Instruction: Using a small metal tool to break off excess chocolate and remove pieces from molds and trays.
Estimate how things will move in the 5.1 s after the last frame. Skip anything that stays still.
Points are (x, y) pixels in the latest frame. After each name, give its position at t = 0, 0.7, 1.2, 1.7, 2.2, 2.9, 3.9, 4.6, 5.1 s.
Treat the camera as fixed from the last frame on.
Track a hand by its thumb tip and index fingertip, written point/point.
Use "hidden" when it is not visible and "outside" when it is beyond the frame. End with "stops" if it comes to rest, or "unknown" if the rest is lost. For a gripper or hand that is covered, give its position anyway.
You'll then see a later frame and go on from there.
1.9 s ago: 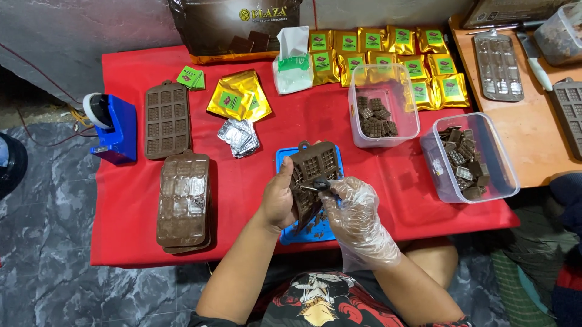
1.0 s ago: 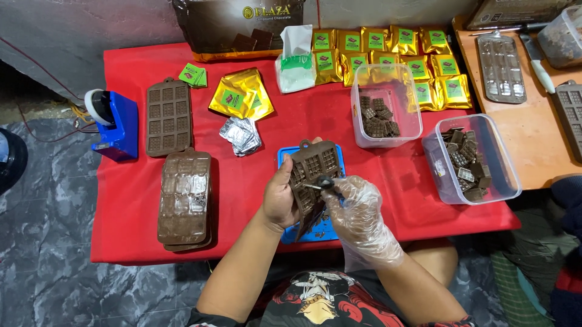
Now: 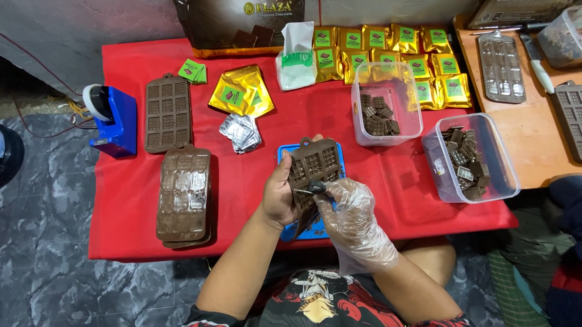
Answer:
small black-handled scissors: (316, 190) (319, 185) (334, 179) (340, 172) (330, 169) (337, 168) (333, 172) (323, 175) (327, 175)
left hand: (287, 149)/(321, 138) (286, 151)/(322, 140) (288, 153)/(321, 139) (290, 159)/(321, 142) (300, 167)/(324, 146) (298, 166)/(319, 141) (300, 166)/(319, 140) stops
right hand: (316, 191)/(317, 190) (321, 185)/(323, 185) (335, 181)/(337, 180) (344, 177)/(345, 175) (351, 176)/(347, 168) (353, 175)/(345, 165) (346, 174)/(342, 168) (345, 178)/(332, 173) (342, 178)/(334, 173)

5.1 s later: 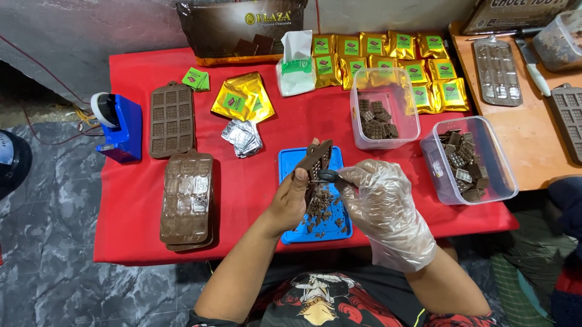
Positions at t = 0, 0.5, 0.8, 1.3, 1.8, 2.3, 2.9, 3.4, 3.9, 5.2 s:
brown silicone chocolate mold: (314, 171) (316, 170) (316, 169) (317, 171) (319, 171) (320, 172) (319, 172) (291, 171) (289, 169) (310, 170)
small black-handled scissors: (327, 177) (325, 180) (326, 179) (337, 179) (334, 179) (335, 182) (334, 180) (351, 164) (338, 173) (328, 172)
left hand: (303, 170)/(323, 144) (303, 169)/(322, 143) (305, 170)/(319, 142) (316, 178)/(320, 142) (317, 188)/(318, 143) (317, 191)/(318, 143) (318, 198)/(319, 144) (289, 180)/(286, 141) (286, 176)/(285, 132) (300, 166)/(315, 142)
right hand: (342, 180)/(334, 176) (340, 184)/(332, 181) (341, 185)/(334, 179) (345, 185)/(342, 177) (343, 179)/(341, 175) (348, 184)/(341, 178) (347, 187)/(343, 178) (359, 176)/(360, 166) (357, 174)/(356, 166) (346, 165)/(342, 162)

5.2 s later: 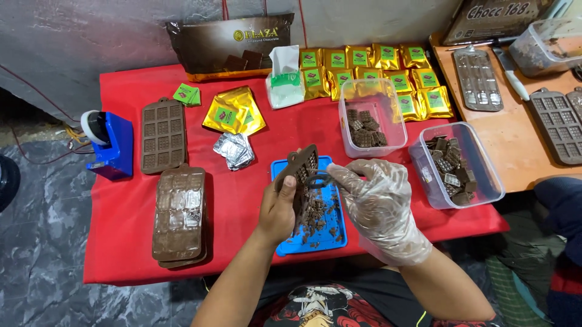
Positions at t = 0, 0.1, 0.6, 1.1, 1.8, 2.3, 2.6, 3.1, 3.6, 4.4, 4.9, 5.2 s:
brown silicone chocolate mold: (301, 181) (302, 182) (302, 182) (302, 182) (304, 179) (305, 178) (305, 180) (306, 185) (310, 190) (308, 190) (306, 190) (303, 185)
small black-handled scissors: (318, 182) (315, 180) (318, 187) (322, 182) (313, 193) (311, 194) (311, 194) (314, 193) (322, 182) (320, 181) (319, 192) (321, 184)
right hand: (336, 175)/(331, 172) (333, 172)/(328, 168) (337, 181)/(330, 173) (336, 181)/(330, 176) (331, 187)/(325, 181) (328, 184)/(320, 186) (325, 183)/(322, 180) (329, 180)/(321, 182) (330, 178)/(323, 172) (334, 171)/(328, 171) (340, 179)/(327, 180) (340, 177)/(335, 174)

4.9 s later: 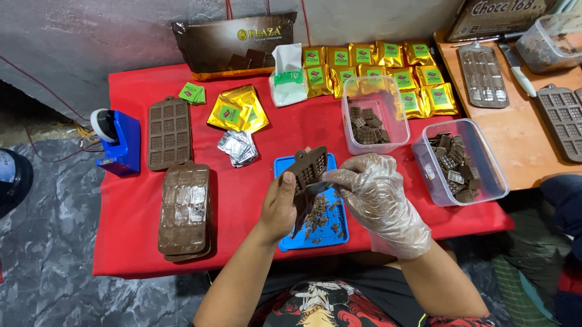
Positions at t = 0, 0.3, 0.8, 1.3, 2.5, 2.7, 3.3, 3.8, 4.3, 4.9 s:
small black-handled scissors: (319, 187) (322, 180) (322, 181) (342, 157) (333, 172) (334, 168) (333, 165) (333, 165) (336, 164) (335, 169)
right hand: (340, 174)/(327, 176) (340, 173)/(335, 170) (334, 177)/(328, 175) (349, 161)/(348, 154) (338, 172)/(335, 166) (344, 169)/(340, 163) (349, 171)/(341, 162) (352, 172)/(343, 166) (348, 170)/(343, 163) (340, 170)/(337, 165)

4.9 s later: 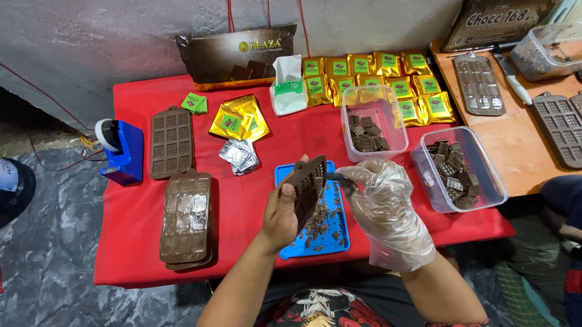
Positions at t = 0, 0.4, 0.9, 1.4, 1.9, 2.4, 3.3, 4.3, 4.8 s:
small black-handled scissors: (334, 177) (326, 179) (320, 185) (316, 193) (328, 183) (340, 173) (331, 186) (311, 202) (312, 198)
left hand: (288, 186)/(307, 158) (290, 184)/(310, 159) (289, 184)/(314, 162) (286, 186)/(309, 161) (285, 187)/(307, 161) (278, 184)/(302, 158) (274, 181)/(301, 155) (287, 188)/(301, 157) (285, 188)/(300, 156)
right hand: (339, 177)/(336, 172) (341, 179)/(332, 174) (336, 183)/(327, 178) (332, 186)/(325, 183) (343, 182)/(336, 177) (344, 173)/(342, 168) (327, 188)/(329, 186) (327, 190)/(322, 189) (326, 190)/(321, 187)

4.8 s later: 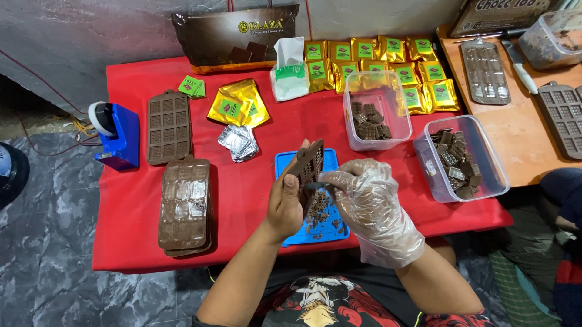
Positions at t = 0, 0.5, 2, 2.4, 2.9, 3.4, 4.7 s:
brown silicone chocolate mold: (307, 176) (304, 177) (288, 178) (302, 179) (309, 174) stops
small black-handled scissors: (316, 186) (329, 181) (338, 172) (360, 172) (345, 167) (348, 161) (329, 179)
left hand: (289, 176)/(305, 143) (280, 173)/(299, 141) (257, 171)/(278, 140) (274, 168)/(288, 140) (299, 180)/(312, 151) (303, 179)/(321, 167) (281, 172)/(310, 172)
right hand: (330, 179)/(325, 176) (328, 183)/(324, 173) (352, 171)/(353, 169) (348, 170)/(351, 165) (334, 165)/(340, 159) (335, 160)/(340, 154) (326, 177)/(329, 173)

